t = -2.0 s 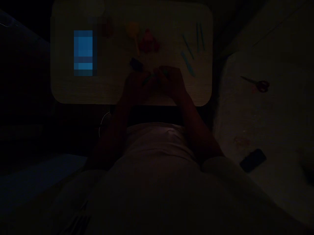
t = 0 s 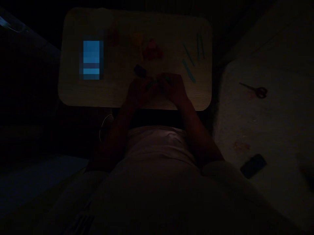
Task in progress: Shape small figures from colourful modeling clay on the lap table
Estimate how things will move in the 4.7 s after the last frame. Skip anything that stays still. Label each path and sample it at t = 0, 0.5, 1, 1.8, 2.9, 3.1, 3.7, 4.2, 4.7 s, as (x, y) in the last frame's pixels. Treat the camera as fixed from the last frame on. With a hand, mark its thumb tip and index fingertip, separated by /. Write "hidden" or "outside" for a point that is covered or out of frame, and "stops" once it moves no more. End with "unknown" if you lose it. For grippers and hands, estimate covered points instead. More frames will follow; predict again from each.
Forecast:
left hand: (159, 84)/(153, 90) (159, 82)/(153, 90) (159, 80)/(153, 81) (160, 85)/(157, 82) stops
right hand: (156, 73)/(163, 87) (156, 73)/(162, 86) (159, 73)/(159, 77) (162, 82)/(159, 75) (155, 73)/(162, 84) stops

